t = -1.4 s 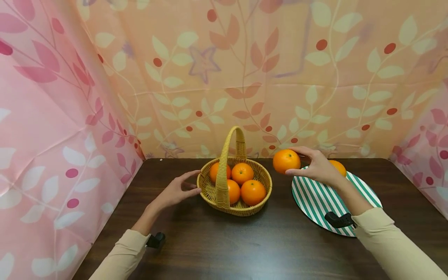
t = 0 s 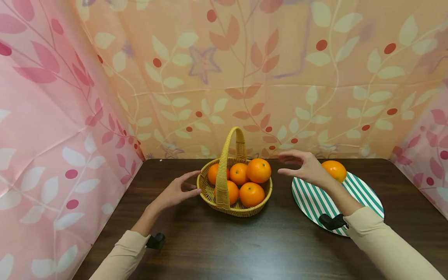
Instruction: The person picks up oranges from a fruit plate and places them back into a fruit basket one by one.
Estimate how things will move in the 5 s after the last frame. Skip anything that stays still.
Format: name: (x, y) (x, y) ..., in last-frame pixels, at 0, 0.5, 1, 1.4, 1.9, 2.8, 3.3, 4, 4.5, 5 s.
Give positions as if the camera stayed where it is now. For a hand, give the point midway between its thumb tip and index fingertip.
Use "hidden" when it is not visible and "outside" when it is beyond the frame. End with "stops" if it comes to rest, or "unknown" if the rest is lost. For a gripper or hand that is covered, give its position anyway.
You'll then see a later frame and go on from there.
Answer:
smooth oval orange: (334, 172) (334, 172) (334, 172) (334, 172) (334, 172) (323, 167) (294, 165) (268, 169) (252, 181) (244, 193)
right hand: (279, 165) (305, 168) (333, 166) (345, 166) (340, 165) (324, 165) (294, 164) (268, 168) (252, 180) (245, 192)

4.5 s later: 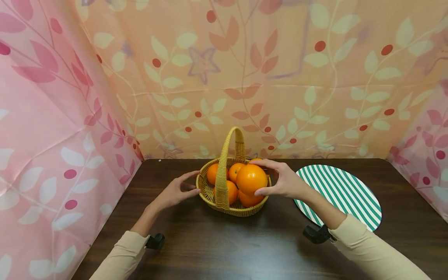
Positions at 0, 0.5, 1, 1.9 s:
smooth oval orange: (252, 180) (244, 192) stops
right hand: (252, 179) (244, 192) (242, 195) (246, 195)

